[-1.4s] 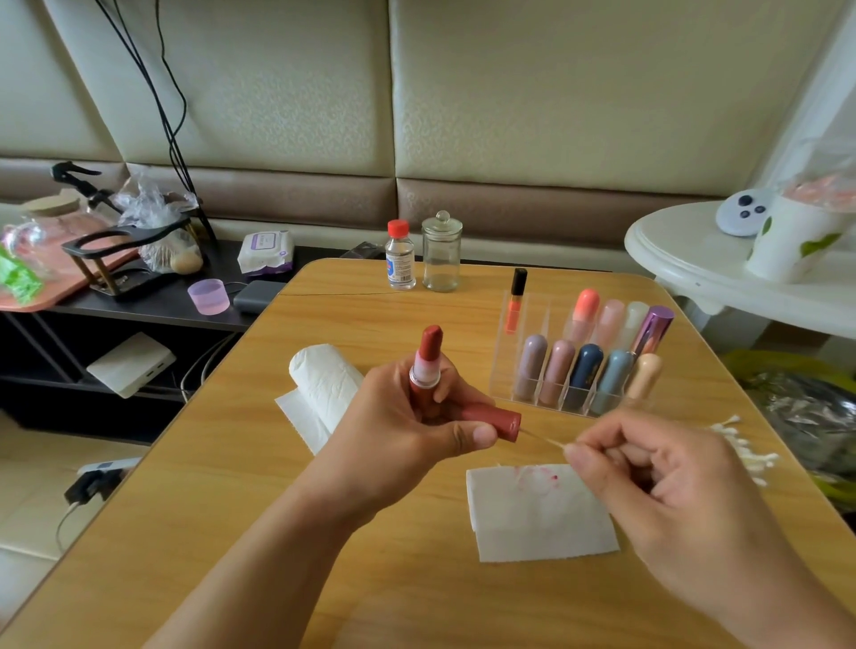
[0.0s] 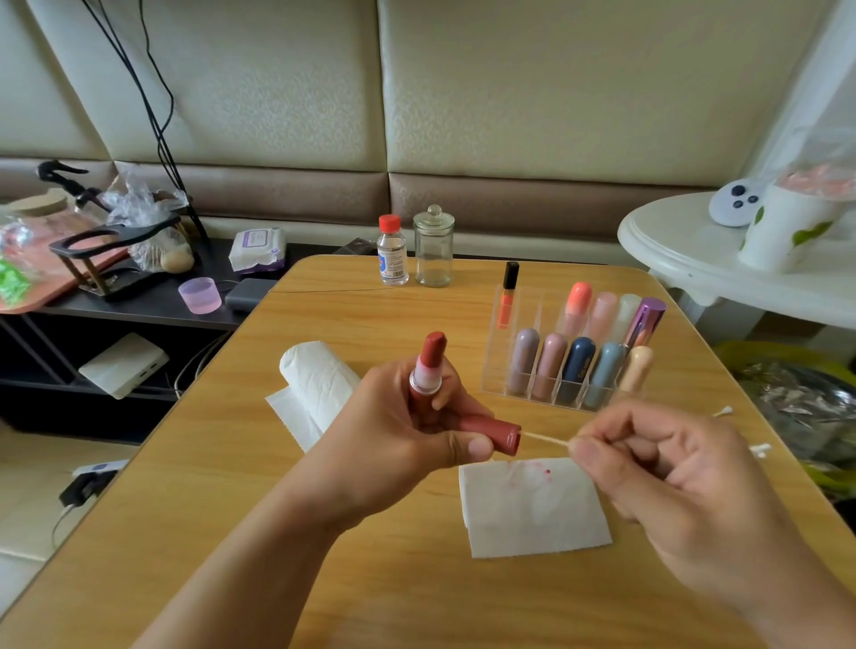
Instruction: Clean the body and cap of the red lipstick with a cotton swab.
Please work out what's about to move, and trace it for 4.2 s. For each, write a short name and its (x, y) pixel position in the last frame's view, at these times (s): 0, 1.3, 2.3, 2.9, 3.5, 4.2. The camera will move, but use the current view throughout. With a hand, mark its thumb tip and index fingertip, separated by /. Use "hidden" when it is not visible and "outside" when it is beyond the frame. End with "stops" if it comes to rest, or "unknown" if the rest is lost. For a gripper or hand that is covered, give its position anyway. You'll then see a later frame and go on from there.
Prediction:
red lipstick body: (425, 380) (424, 372) (439, 382) (439, 384) (415, 374) (387, 352)
red lipstick cap: (491, 434) (488, 430) (504, 442) (503, 444) (478, 429) (455, 390)
left hand: (497, 450)/(441, 411) (484, 450)/(439, 407) (498, 463)/(448, 420) (494, 463)/(449, 420) (472, 446)/(434, 406) (455, 406)/(403, 383)
right hand: (585, 464)/(572, 471) (555, 450)/(556, 474) (549, 443)/(552, 472) (546, 448)/(551, 473) (584, 452)/(567, 466) (558, 449)/(558, 454)

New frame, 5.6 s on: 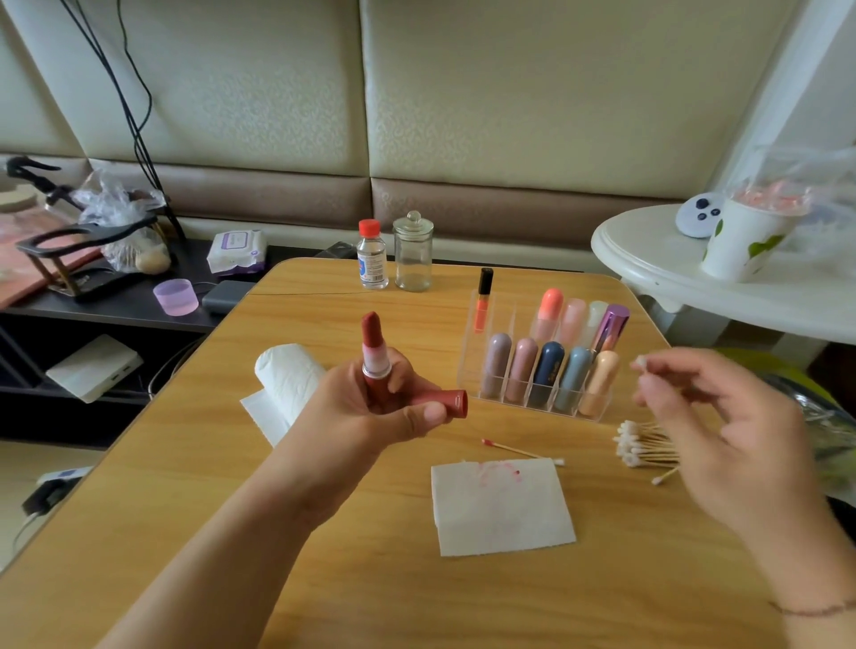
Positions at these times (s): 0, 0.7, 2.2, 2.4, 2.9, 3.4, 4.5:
red lipstick body: (376, 363) (405, 386) (408, 391) (402, 387) (410, 393) (391, 383) (382, 376)
red lipstick cap: (443, 401) (467, 433) (463, 445) (458, 440) (465, 446) (449, 433) (439, 424)
wooden cotton swab: (638, 364) (503, 436) (500, 445) (496, 453) (496, 455) (498, 458) (491, 446)
left hand: (444, 418)/(394, 394) (478, 448)/(422, 417) (459, 461)/(415, 427) (457, 457)/(410, 423) (462, 462)/(418, 430) (445, 450)/(398, 417) (437, 441)/(393, 410)
right hand: (647, 383)/(636, 368) (503, 434)/(512, 464) (506, 447)/(502, 473) (510, 462)/(508, 486) (502, 456)/(493, 465) (513, 464)/(503, 475) (517, 455)/(509, 473)

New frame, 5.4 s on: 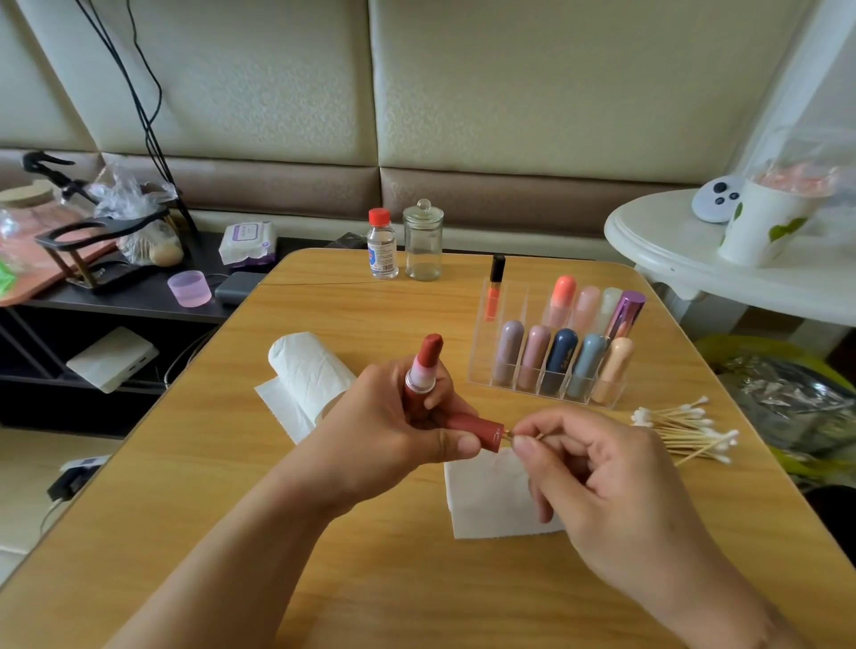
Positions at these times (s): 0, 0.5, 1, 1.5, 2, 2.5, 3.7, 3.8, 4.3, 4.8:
red lipstick body: (420, 377) (422, 381) (405, 367) (401, 365) (406, 369) (395, 361) (421, 380) (424, 382) (418, 375) (409, 369)
red lipstick cap: (476, 430) (469, 431) (465, 415) (459, 416) (463, 419) (455, 409) (471, 433) (476, 434) (475, 423) (468, 418)
wooden cotton swab: (510, 439) (503, 449) (508, 430) (517, 426) (516, 427) (514, 420) (503, 454) (511, 447) (511, 449) (519, 439)
left hand: (474, 448)/(428, 413) (471, 449)/(433, 412) (470, 434)/(417, 399) (458, 434)/(415, 399) (459, 435)/(416, 402) (455, 424)/(400, 394) (468, 450)/(426, 413) (470, 453)/(428, 416) (469, 439)/(423, 406) (464, 433)/(417, 399)
right hand: (519, 440)/(509, 457) (508, 454)/(506, 475) (521, 437)/(518, 460) (544, 425)/(538, 442) (540, 428)/(535, 451) (549, 427)/(538, 440) (514, 462)/(506, 474) (520, 441)/(512, 449) (518, 454)/(514, 471) (531, 440)/(525, 448)

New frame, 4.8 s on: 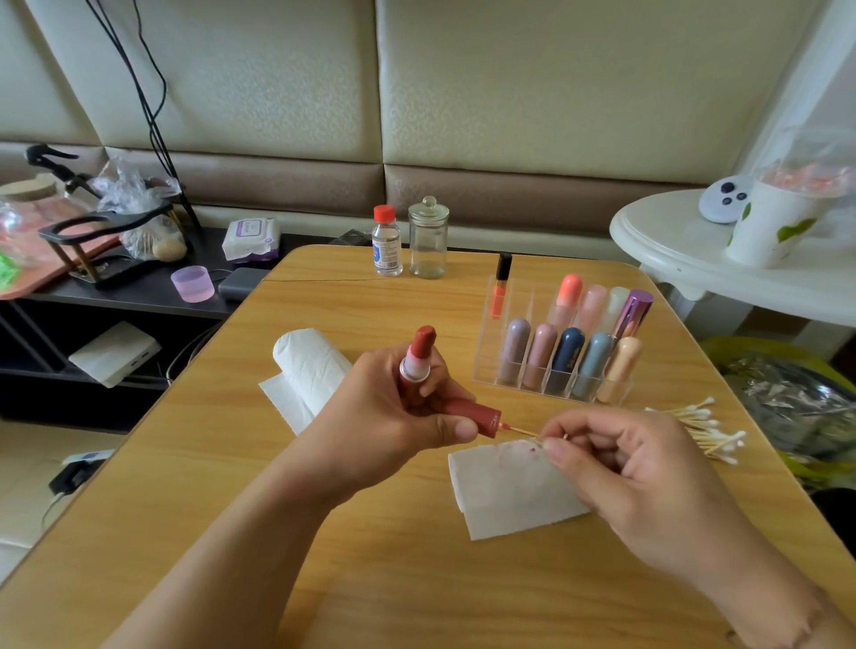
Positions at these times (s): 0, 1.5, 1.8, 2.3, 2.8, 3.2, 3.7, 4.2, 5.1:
red lipstick body: (416, 367) (408, 361) (408, 360) (395, 350) (411, 373) (390, 351) (385, 349) (405, 354) (415, 355)
red lipstick cap: (475, 416) (465, 403) (466, 402) (467, 392) (493, 448) (478, 399) (476, 383) (475, 396) (486, 401)
wooden cotton swab: (527, 438) (561, 407) (551, 422) (530, 417) stops
folded white tissue: (516, 488) (516, 488) (516, 488) (508, 488) (529, 457) (528, 430) (528, 421) (556, 409) (558, 410)
left hand: (471, 431)/(424, 397) (462, 419)/(416, 393) (465, 419)/(416, 392) (465, 409)/(409, 382) (495, 461)/(439, 408) (489, 418)/(423, 387) (472, 405)/(420, 379) (475, 413)/(428, 384) (485, 416)/(439, 388)
right hand: (538, 439)/(533, 447) (579, 418)/(574, 425) (577, 413)/(571, 413) (522, 450)/(540, 458) (536, 425)/(511, 411) (526, 436)/(539, 383) (545, 421)/(523, 420) (550, 408)/(545, 387) (552, 414)/(538, 387)

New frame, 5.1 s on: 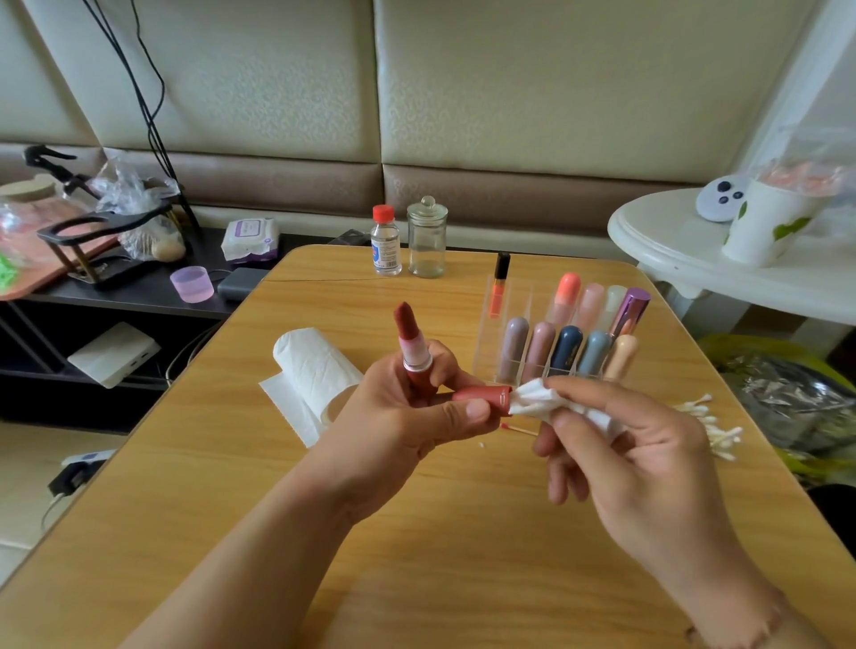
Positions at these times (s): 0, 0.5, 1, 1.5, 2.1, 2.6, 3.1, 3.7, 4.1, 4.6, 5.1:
red lipstick body: (415, 353) (428, 359) (429, 362) (429, 360) (427, 360) (436, 365) (440, 375) (424, 362) (434, 362) (434, 368) (424, 353)
red lipstick cap: (486, 399) (496, 412) (497, 414) (500, 414) (494, 416) (508, 423) (496, 428) (488, 415) (497, 432) (493, 424) (488, 425)
folded white tissue: (556, 404) (566, 429) (571, 420) (566, 422) (551, 420) (531, 418) (532, 448) (532, 418) (521, 432) (522, 427) (513, 428)
left hand: (485, 413)/(439, 385) (493, 422)/(449, 398) (494, 422)/(445, 396) (498, 422)/(448, 399) (502, 421)/(445, 396) (504, 419)/(455, 401) (496, 443)/(460, 410) (494, 439)/(447, 399) (497, 418)/(445, 398) (488, 444)/(442, 403) (491, 409)/(436, 396)
right hand: (551, 411)/(537, 384) (537, 420)/(531, 395) (540, 406)/(530, 369) (528, 408)/(525, 405) (561, 394)/(543, 378) (545, 433)/(525, 430) (519, 442)/(518, 446) (544, 398)/(535, 429) (537, 432)/(523, 448) (518, 431)/(518, 426) (516, 447)/(509, 438)

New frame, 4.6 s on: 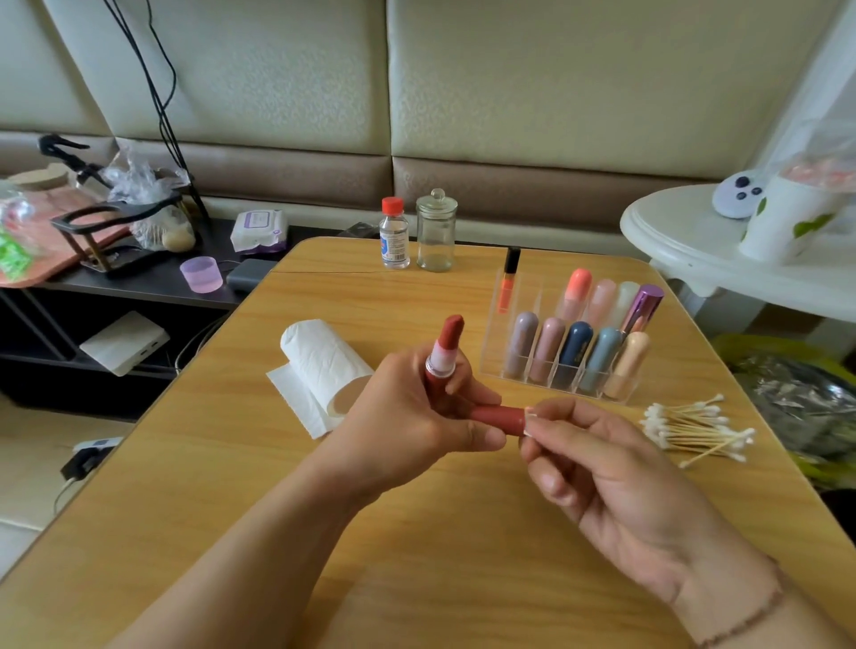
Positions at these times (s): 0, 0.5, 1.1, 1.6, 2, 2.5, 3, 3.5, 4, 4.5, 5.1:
red lipstick body: (441, 361) (432, 346) (441, 351) (421, 339) (403, 329) (401, 329) (426, 344) (456, 338) (497, 360) (495, 369) (503, 377)
red lipstick cap: (500, 419) (495, 420) (501, 424) (481, 407) (477, 381) (473, 380) (501, 403) (578, 395) (578, 417) (578, 440) (585, 448)
folded white tissue: (530, 423) (519, 424) (537, 434) (531, 415) (562, 376) (536, 414) (501, 477) stops
left hand: (495, 439)/(449, 397) (499, 404)/(443, 389) (504, 414)/(454, 392) (484, 389)/(432, 383) (462, 382)/(425, 372) (460, 389)/(426, 371) (484, 413)/(450, 392) (457, 319)/(498, 383) (489, 356)/(554, 364) (502, 360)/(535, 357) (505, 361)/(538, 359)
right hand: (526, 426)/(526, 421) (523, 443)/(516, 434) (514, 432)/(524, 426) (564, 413)/(555, 420) (592, 411)/(573, 383) (569, 415)/(546, 415) (525, 436)/(535, 387) (556, 392)/(544, 387) (526, 413)/(505, 444) (512, 431)/(506, 428) (528, 418)/(499, 428)

